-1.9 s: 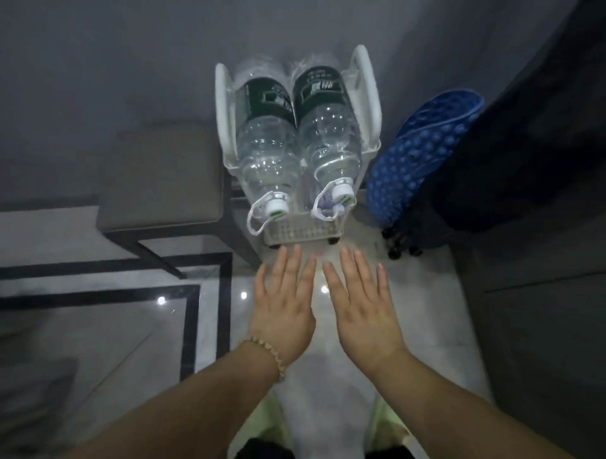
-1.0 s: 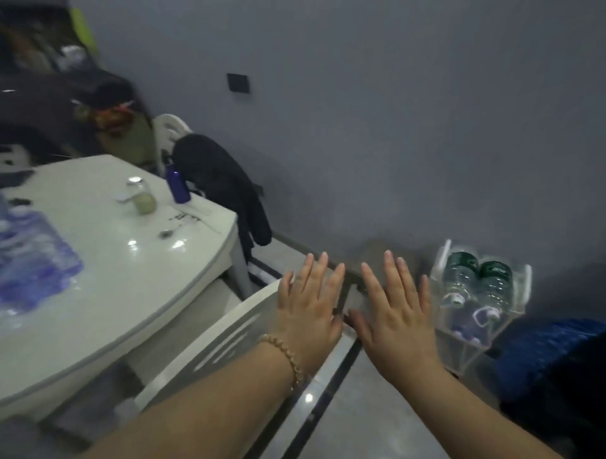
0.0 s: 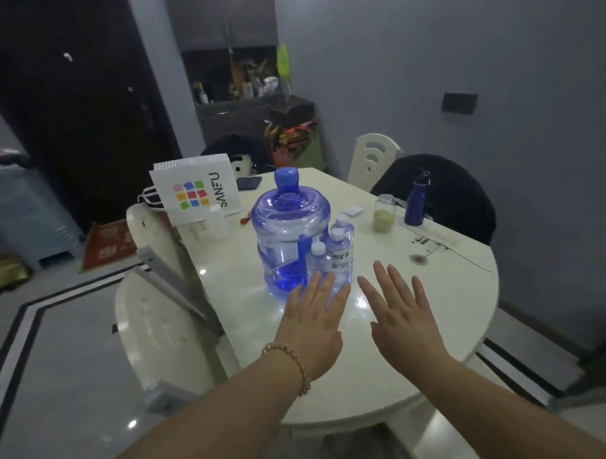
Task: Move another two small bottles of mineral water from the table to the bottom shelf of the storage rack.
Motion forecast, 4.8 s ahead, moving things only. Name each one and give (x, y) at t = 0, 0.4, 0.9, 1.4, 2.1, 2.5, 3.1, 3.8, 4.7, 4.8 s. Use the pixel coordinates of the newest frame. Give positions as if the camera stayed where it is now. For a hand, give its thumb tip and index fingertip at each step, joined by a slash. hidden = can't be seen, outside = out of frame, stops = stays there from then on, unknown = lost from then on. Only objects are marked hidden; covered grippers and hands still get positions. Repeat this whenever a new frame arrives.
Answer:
small clear water bottle: (319, 267) (319, 267) (303, 275) (291, 305) (298, 317) (303, 318) outside hidden outside outside
small clear water bottle: (339, 258) (339, 258) (323, 270) (332, 317) (335, 324) (339, 339) outside hidden outside outside
left hand: (339, 321)/(345, 276) (327, 266)/(324, 230) (306, 289)/(312, 264) (273, 336)/(292, 313) (295, 358)/(306, 321) (296, 357)/(310, 323) outside unknown
right hand: (384, 335)/(367, 284) (340, 257)/(329, 223) (325, 281)/(321, 257) (316, 363)/(321, 332) (316, 359)/(325, 325) (316, 375)/(331, 340) outside unknown

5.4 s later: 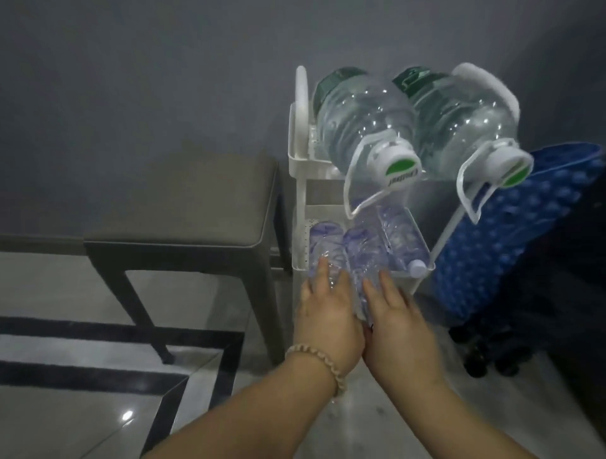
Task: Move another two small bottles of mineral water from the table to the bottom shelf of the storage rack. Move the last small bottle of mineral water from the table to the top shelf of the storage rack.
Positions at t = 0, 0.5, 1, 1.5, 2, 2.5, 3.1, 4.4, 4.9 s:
small clear water bottle: (328, 254) (322, 234) (321, 249) (318, 243) (318, 242) (323, 236) (323, 236) hidden hidden
small clear water bottle: (366, 257) (351, 248) (348, 250) (347, 246) (346, 246) (349, 238) (349, 238) hidden hidden
left hand: (355, 309)/(344, 262) (347, 264)/(344, 247) (348, 294)/(341, 251) (346, 279)/(346, 261) (336, 296)/(344, 265) (321, 282)/(333, 253) (326, 272)/(321, 239) unknown
right hand: (358, 324)/(365, 278) (350, 289)/(345, 261) (349, 283)/(346, 256) (356, 279)/(350, 254) (350, 281)/(345, 255) (345, 298)/(347, 262) (335, 296)/(345, 251) unknown

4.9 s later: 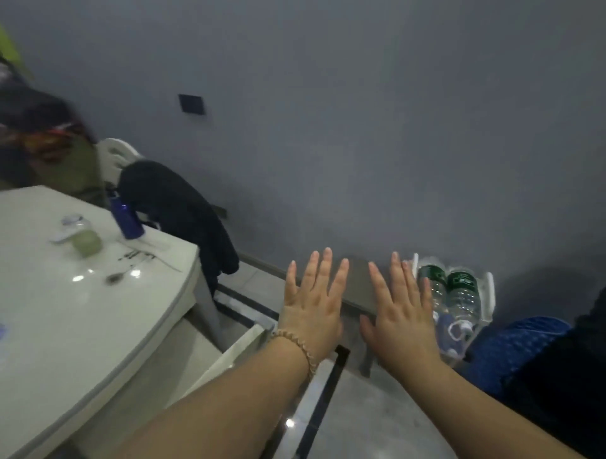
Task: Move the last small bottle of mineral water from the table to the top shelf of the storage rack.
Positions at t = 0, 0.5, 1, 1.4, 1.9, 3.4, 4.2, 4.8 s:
small clear water bottle: hidden outside outside outside outside outside outside (422, 422)
left hand: (336, 308)/(341, 254) outside outside outside outside outside outside (407, 432)/(444, 398)
right hand: (362, 321)/(376, 262) outside outside outside outside outside outside outside/(432, 412)

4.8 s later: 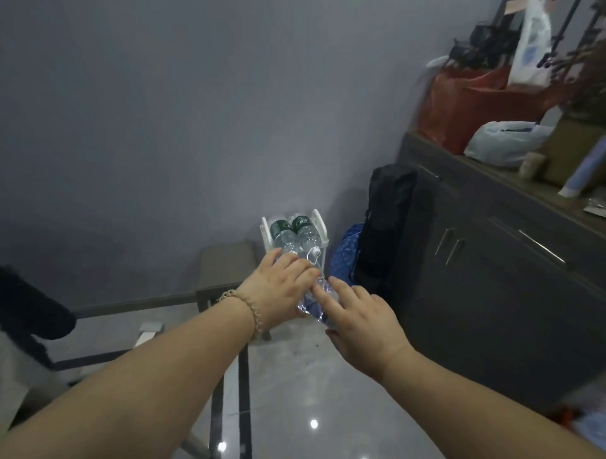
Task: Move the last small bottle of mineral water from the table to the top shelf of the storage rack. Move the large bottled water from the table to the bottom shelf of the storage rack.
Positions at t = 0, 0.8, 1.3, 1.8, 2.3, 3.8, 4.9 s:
small clear water bottle: (312, 298) (300, 223) (295, 220) (293, 224) (298, 227) stops
left hand: (306, 304)/(316, 271) (297, 216)/(299, 197) (300, 234)/(290, 218) (295, 244)/(284, 222) (293, 244)/(283, 222) outside unknown
right hand: (323, 327)/(312, 277) (315, 224)/(301, 201) (295, 221)/(299, 203) (288, 224)/(291, 211) (289, 226)/(292, 213) outside/(37, 429) unknown

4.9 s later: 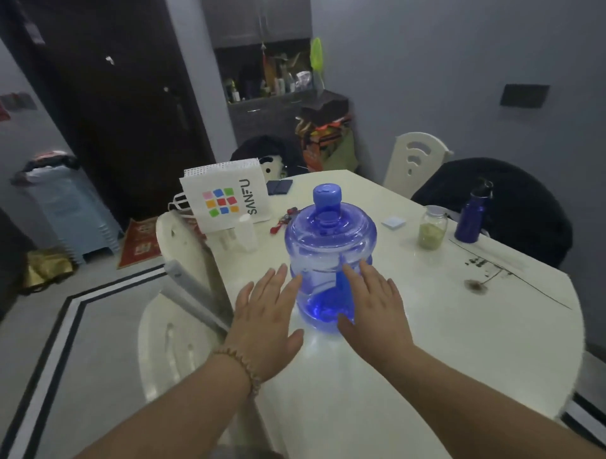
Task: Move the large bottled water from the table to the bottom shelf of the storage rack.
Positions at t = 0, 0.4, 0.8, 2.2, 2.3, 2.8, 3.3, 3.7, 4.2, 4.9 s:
large blue water jug: (330, 257) (330, 257) (335, 258) (338, 369) (334, 366) (328, 370) (328, 372) outside hidden hidden
left hand: (305, 332)/(299, 274) (294, 264)/(301, 219) (300, 273)/(309, 223) (310, 441)/(309, 369) (294, 421)/(304, 361) (340, 340)/(366, 293) (346, 337)/(362, 311) outside/(464, 443) unknown
right hand: (337, 311)/(344, 261) (319, 279)/(321, 236) (321, 268)/(319, 229) (343, 426)/(332, 364) (337, 420)/(326, 360) (337, 405)/(322, 358) (330, 393)/(326, 362) outside unknown

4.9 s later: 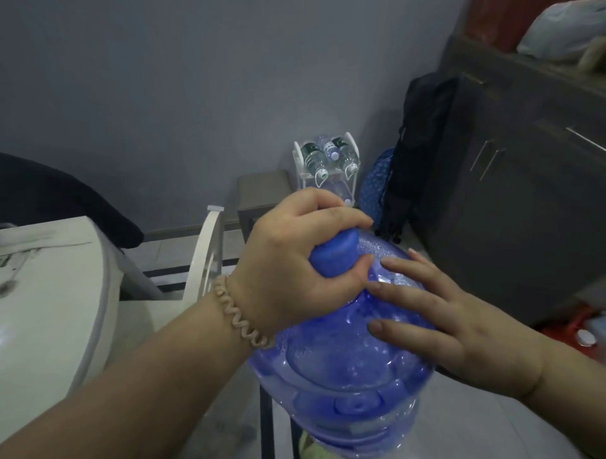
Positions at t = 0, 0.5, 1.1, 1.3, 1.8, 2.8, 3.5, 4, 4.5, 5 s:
large blue water jug: (341, 343) (309, 145) (268, 106) (248, 100) (241, 101) (244, 118) (247, 124) (251, 125) stops
left hand: (367, 253)/(364, 218) (320, 118)/(316, 100) (266, 92)/(260, 82) (251, 92)/(247, 85) (242, 95)/(238, 89) (245, 112)/(242, 108) (248, 120)/(245, 116) (253, 122)/(250, 118) (263, 123)/(261, 120) (262, 124)/(259, 114)
right hand: (393, 328)/(369, 307) (340, 168)/(325, 156) (284, 119)/(274, 114) (267, 116)/(258, 112) (255, 111)/(248, 109) (256, 131)/(250, 126) (260, 137)/(253, 132) (264, 137)/(257, 134) (274, 143)/(266, 136) (285, 149)/(267, 134)

